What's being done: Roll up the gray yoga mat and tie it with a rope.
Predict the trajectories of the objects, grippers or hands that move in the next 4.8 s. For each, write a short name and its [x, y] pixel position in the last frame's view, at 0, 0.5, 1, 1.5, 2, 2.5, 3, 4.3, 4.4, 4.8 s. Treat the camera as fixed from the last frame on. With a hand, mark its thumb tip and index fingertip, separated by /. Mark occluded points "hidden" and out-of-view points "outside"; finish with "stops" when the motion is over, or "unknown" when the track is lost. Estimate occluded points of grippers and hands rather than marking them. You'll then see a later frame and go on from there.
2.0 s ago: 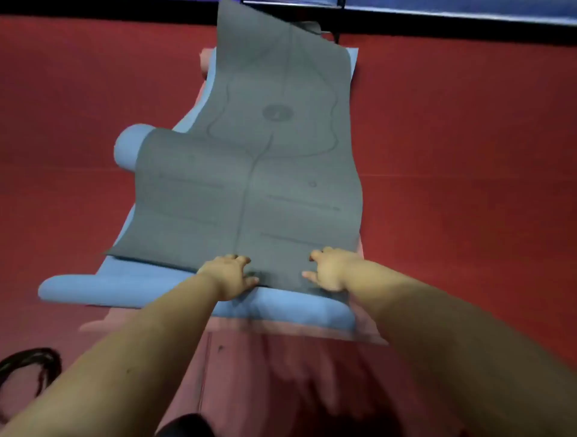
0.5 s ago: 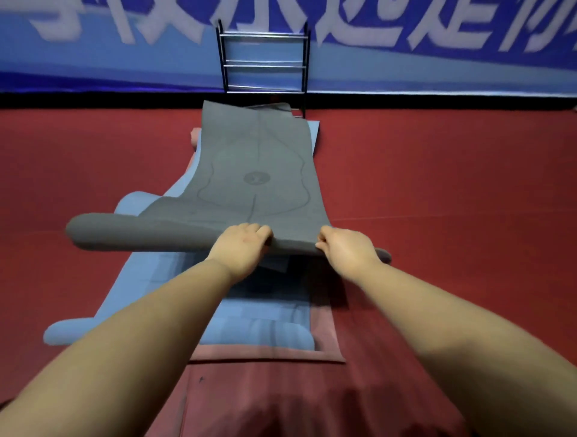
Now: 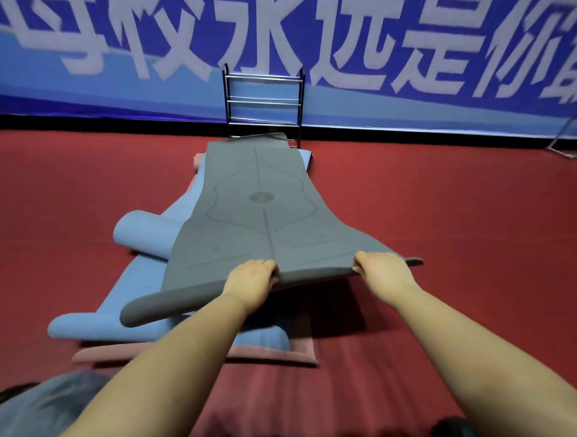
gray yoga mat: [266, 225] [264, 250] [262, 256] [264, 274] stops
left hand: [276, 272]/[275, 265] [274, 329]/[270, 329] [277, 334]/[272, 335] [276, 337]/[271, 338] [270, 339]/[274, 332] [264, 343]/[267, 336] [268, 345]/[264, 345] [268, 342]/[267, 338] [264, 357]/[264, 343] [261, 337]/[265, 335]
right hand: [354, 258]/[360, 257] [332, 310]/[335, 309] [303, 364]/[299, 344] [299, 354]/[295, 336] [298, 346]/[296, 337] [299, 349]/[296, 339] [295, 346]/[294, 341] [296, 351]/[292, 348] [296, 350]/[292, 347] [292, 343]/[291, 335]

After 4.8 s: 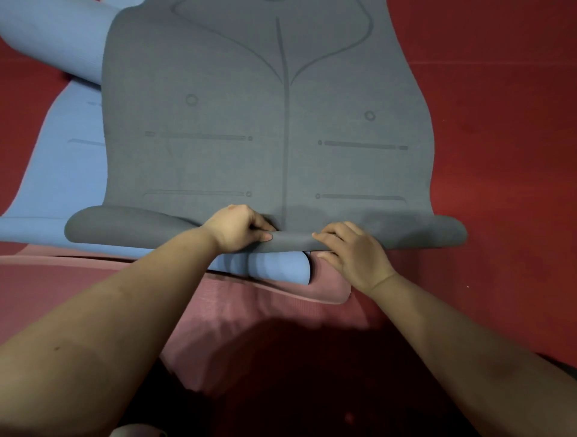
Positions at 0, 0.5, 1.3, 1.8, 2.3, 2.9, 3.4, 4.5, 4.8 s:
gray yoga mat: [270, 131] [266, 133] [270, 126] [271, 127] [271, 128] [265, 94] [266, 152] [270, 166] [265, 163]
left hand: [268, 235]/[275, 230] [267, 229]/[272, 224] [258, 232]/[262, 221] [266, 212]/[274, 199] [264, 226]/[271, 211] [268, 230]/[269, 219] [276, 301]/[269, 293] [275, 254]/[271, 252] [273, 266]/[264, 270]
right hand: [319, 248]/[318, 234] [319, 233]/[313, 227] [317, 229]/[318, 220] [321, 230]/[319, 211] [312, 238]/[317, 231] [349, 244]/[346, 225] [329, 300]/[329, 290] [304, 277]/[296, 268] [300, 278]/[295, 270]

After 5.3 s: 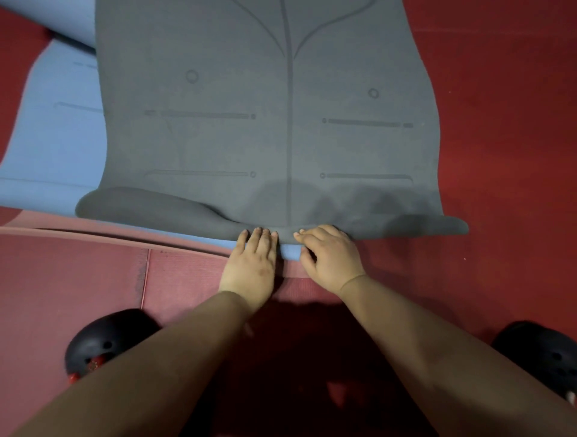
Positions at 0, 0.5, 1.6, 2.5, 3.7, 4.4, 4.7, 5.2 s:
gray yoga mat: [270, 122] [271, 128] [273, 119] [271, 118] [272, 111] [272, 102] [271, 103] [267, 91]
left hand: [268, 256]/[271, 224] [271, 243]/[267, 228] [271, 207]/[270, 200] [264, 225]/[267, 211] [276, 202]/[269, 188] [272, 188]/[268, 179] [271, 203]/[265, 186] [270, 184]/[263, 184]
right hand: [304, 248]/[296, 241] [305, 245]/[307, 235] [303, 230]/[300, 222] [293, 219]/[297, 214] [297, 201]/[300, 191] [305, 210]/[306, 198] [301, 195]/[299, 181] [306, 199]/[307, 182]

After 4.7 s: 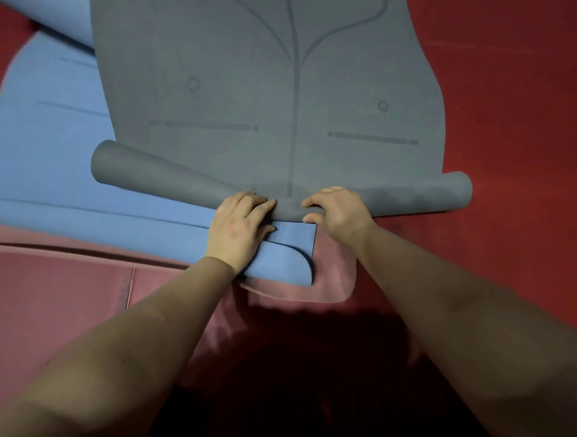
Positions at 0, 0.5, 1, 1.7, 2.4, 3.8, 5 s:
gray yoga mat: [275, 113] [271, 100] [271, 100] [271, 99] [272, 84] [279, 78] [282, 14]
left hand: [271, 221]/[264, 201] [270, 200]/[263, 198] [275, 196]/[263, 189] [275, 195]/[266, 176] [275, 169]/[267, 156] [274, 157]/[266, 148] [288, 126]/[280, 102]
right hand: [303, 212]/[301, 196] [308, 217]/[310, 198] [303, 191]/[305, 176] [305, 197]/[309, 188] [305, 178]/[310, 167] [309, 173]/[313, 144] [340, 145]/[338, 120]

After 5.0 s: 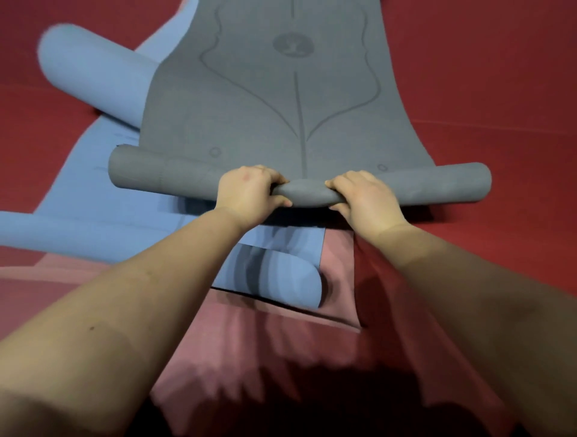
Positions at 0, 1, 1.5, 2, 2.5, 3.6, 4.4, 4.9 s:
gray yoga mat: [288, 117] [261, 197] [265, 218] [264, 215] [264, 213] [265, 197] [268, 183] [271, 176]
left hand: [291, 195]/[286, 176] [256, 339]/[253, 304] [262, 322]/[259, 297] [265, 322]/[259, 285] [267, 330]/[263, 301] [266, 297]/[265, 272] [259, 280]/[262, 253] [273, 250]/[271, 225]
right hand: [336, 210]/[333, 190] [298, 335]/[297, 304] [303, 339]/[301, 308] [291, 330]/[290, 314] [292, 328]/[289, 309] [294, 288]/[292, 268] [296, 265]/[297, 248] [296, 265]/[300, 246]

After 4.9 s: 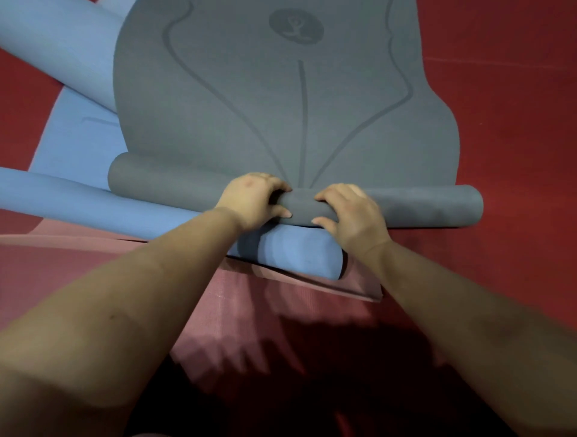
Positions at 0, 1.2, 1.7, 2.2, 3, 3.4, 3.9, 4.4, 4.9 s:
gray yoga mat: [288, 122] [294, 95] [295, 75] [295, 61] [296, 41] [297, 34] [297, 25] [293, 4] [301, 75]
left hand: [292, 208]/[289, 180] [284, 199]/[288, 167] [283, 180]/[280, 148] [290, 149]/[288, 117] [283, 137]/[279, 110] [282, 130]/[278, 94] [287, 122]/[287, 76] [281, 103]/[282, 60] [288, 239]/[289, 179]
right hand: [318, 224]/[321, 203] [313, 175]/[316, 153] [315, 162]/[318, 137] [320, 144]/[324, 120] [319, 133]/[326, 104] [322, 108]/[326, 85] [317, 119]/[324, 80] [318, 117]/[329, 77] [339, 246]/[350, 191]

